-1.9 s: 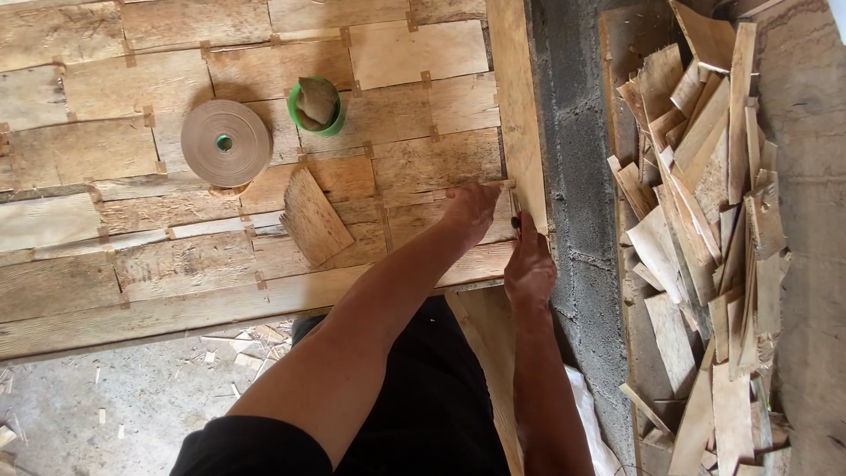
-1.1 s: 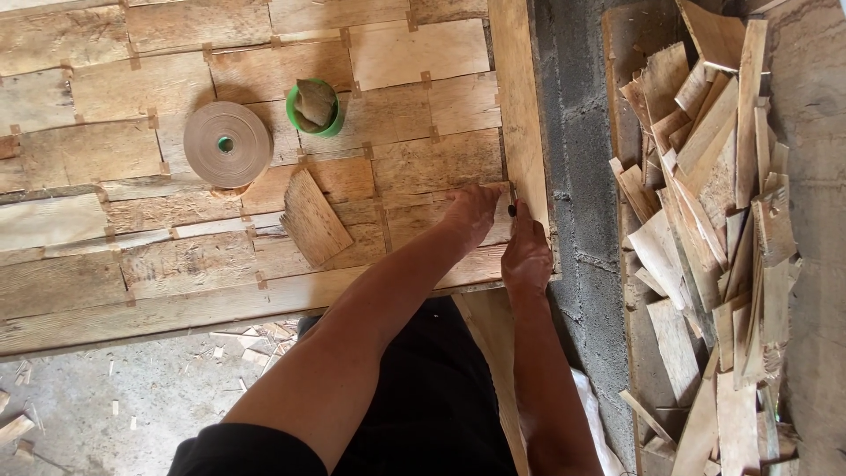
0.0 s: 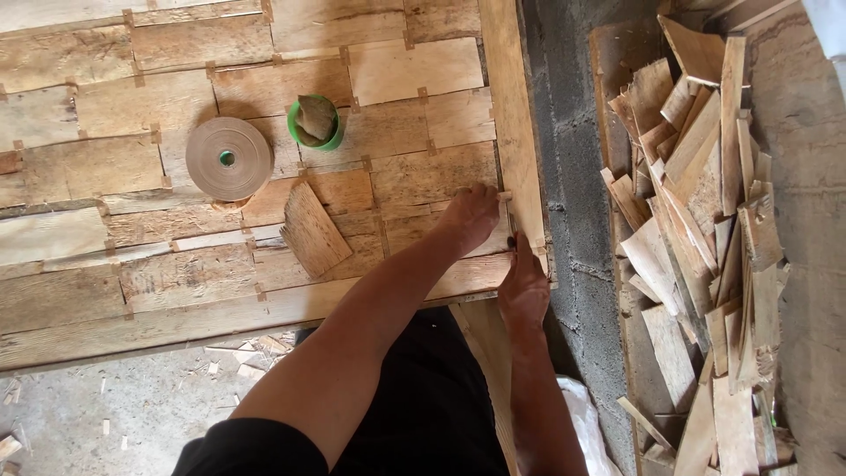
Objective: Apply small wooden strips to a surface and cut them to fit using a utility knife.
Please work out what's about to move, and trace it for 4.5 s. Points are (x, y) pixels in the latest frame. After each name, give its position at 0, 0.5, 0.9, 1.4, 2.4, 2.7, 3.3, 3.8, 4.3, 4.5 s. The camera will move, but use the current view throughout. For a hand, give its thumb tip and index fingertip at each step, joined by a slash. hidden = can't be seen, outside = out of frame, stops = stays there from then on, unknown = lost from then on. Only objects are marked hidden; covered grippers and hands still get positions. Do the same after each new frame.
red utility knife: (513, 239) (534, 264) (514, 235) (410, 180) (405, 175) (400, 175) (406, 181) (409, 180) (405, 176) (404, 175)
thin wooden strip: (502, 196) (511, 203) (437, 193) (339, 181) stops
left hand: (477, 224)/(478, 207) (496, 208)/(502, 200) (458, 183)/(462, 183) (384, 174)/(386, 168) (387, 179)/(388, 176) (387, 173)/(386, 174) stops
right hand: (515, 258)/(520, 235) (533, 278)/(542, 256) (517, 250)/(530, 223) (421, 200)/(416, 170) (418, 195)/(410, 165) (414, 194)/(406, 166) (419, 212)/(409, 179) (419, 202)/(414, 173) (414, 196)/(410, 167) (414, 197)/(410, 166)

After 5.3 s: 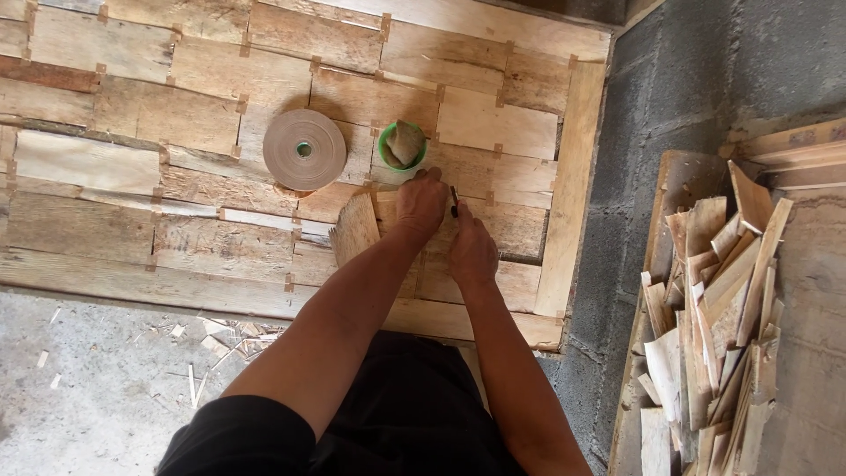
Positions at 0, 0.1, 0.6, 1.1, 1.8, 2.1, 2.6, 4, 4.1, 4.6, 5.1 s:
red utility knife: (455, 206) (455, 206) (457, 218) (459, 211) (455, 206) (457, 211) (472, 232) (445, 315) stops
thin wooden strip: (390, 196) (389, 195) (391, 193) (393, 197) (393, 196) (391, 195) (395, 199) (422, 291) (425, 292) (428, 303) (421, 311)
left hand: (438, 197)/(436, 198) (438, 199)/(436, 199) (435, 197)/(436, 198) (436, 196)/(437, 199) (439, 197)/(438, 198) (438, 199)/(437, 200) (434, 201)/(439, 197) (418, 292)/(412, 278) (423, 285)/(408, 284) (425, 290)/(411, 297) (419, 311)/(397, 306)
right hand: (461, 228)/(464, 200) (461, 232)/(463, 201) (460, 248)/(463, 214) (463, 231)/(466, 202) (460, 233)/(464, 200) (461, 240)/(462, 205) (470, 254)/(472, 223) (452, 275)/(429, 289) (452, 277)/(433, 298) (455, 292)/(438, 319) (457, 310)/(429, 323)

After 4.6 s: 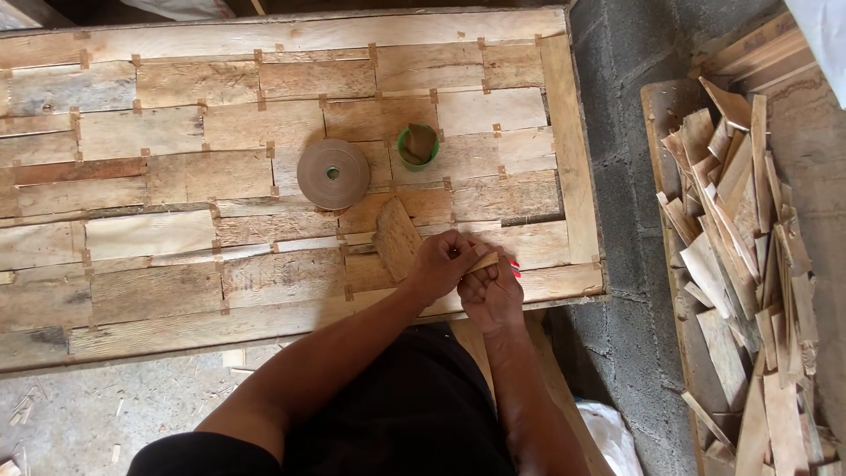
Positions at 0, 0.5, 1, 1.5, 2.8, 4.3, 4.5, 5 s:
thin wooden strip: (484, 260) (483, 262) (459, 261) (454, 254) (456, 249) (509, 259) (524, 248) (529, 224)
left hand: (480, 248)/(468, 259) (483, 260)/(462, 264) (437, 241)/(442, 266) (453, 252)/(460, 243) (452, 248)/(462, 263) (474, 275)/(490, 267) (481, 264)/(495, 249) (499, 277)/(488, 236)
right hand: (504, 246)/(496, 273) (514, 254)/(492, 273) (488, 249)/(475, 273) (461, 251)/(450, 255) (463, 250)/(464, 250) (522, 257)/(529, 251) (536, 254)/(549, 237) (544, 224)/(555, 217)

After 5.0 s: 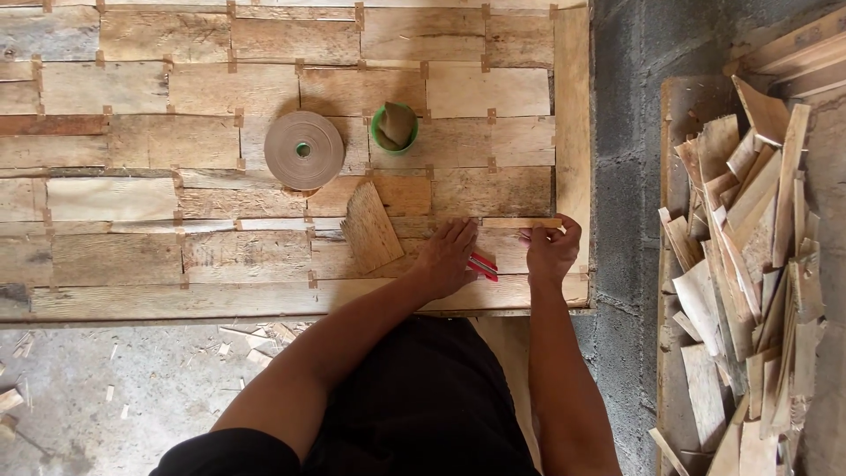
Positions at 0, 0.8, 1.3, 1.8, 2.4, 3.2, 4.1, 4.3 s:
right hand: (539, 223)/(554, 216) (533, 226)/(555, 222) (527, 224)/(540, 219) (522, 224)/(538, 223) (519, 223)/(539, 226) (548, 220)/(545, 219) (548, 212)/(543, 213) (528, 218)/(523, 212)

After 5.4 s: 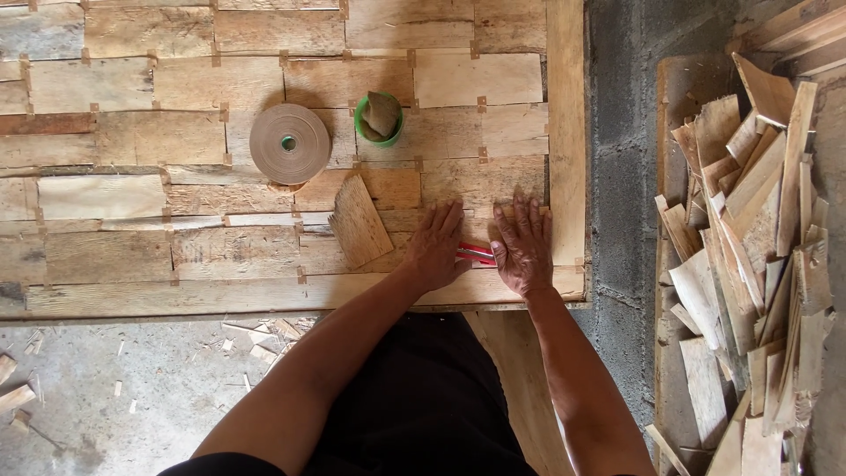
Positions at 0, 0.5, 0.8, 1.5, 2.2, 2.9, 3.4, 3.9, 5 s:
red utility knife: (475, 254) (475, 254) (475, 254) (456, 245) (488, 250) (476, 257) (536, 263) (537, 227) (546, 233)
thin wooden strip: (481, 209) (477, 213) (485, 211) (485, 211) (511, 206) stops
left hand: (473, 265)/(457, 211) (463, 271)/(456, 220) (451, 259)/(442, 215) (455, 257)/(442, 209) (483, 264)/(476, 216) (477, 244)/(478, 215) (474, 243)/(481, 207) stops
right hand: (490, 237)/(494, 205) (494, 236)/(498, 203) (495, 233)/(501, 201) (463, 257)/(471, 236) (560, 205)/(558, 203) (470, 275)/(473, 250) (543, 276)/(541, 271) (545, 265)/(549, 230) (553, 256)/(560, 229)

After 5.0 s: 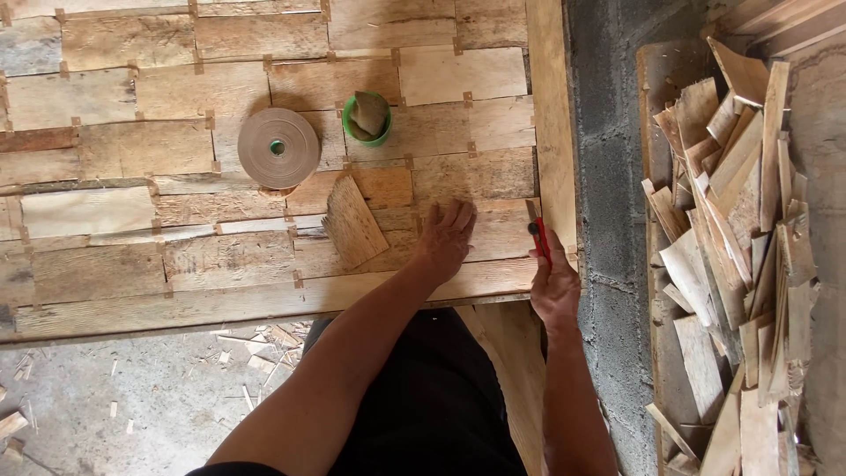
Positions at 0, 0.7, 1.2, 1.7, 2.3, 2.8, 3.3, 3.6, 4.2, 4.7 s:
red utility knife: (538, 233) (557, 197) (570, 226) (502, 244) (318, 225) (288, 233) (274, 244) (271, 241) (268, 240) (261, 241)
brown paper tape roll: (278, 148) (278, 148) (278, 148) (278, 148) (267, 154) (276, 155) (247, 168) stops
left hand: (473, 250)/(472, 210) (473, 254)/(470, 208) (477, 252)/(472, 218) (301, 217)/(305, 209) (279, 204)/(285, 203) (298, 213)/(306, 211) (266, 242)/(285, 221) (276, 232)/(288, 223) (280, 239)/(291, 221) (275, 244)/(286, 224)
right hand: (546, 255)/(551, 228) (551, 239)/(546, 201) (560, 256)/(557, 227) (496, 270)/(498, 256) (330, 253)/(330, 242) (302, 254)/(306, 227) (289, 257)/(286, 242) stops

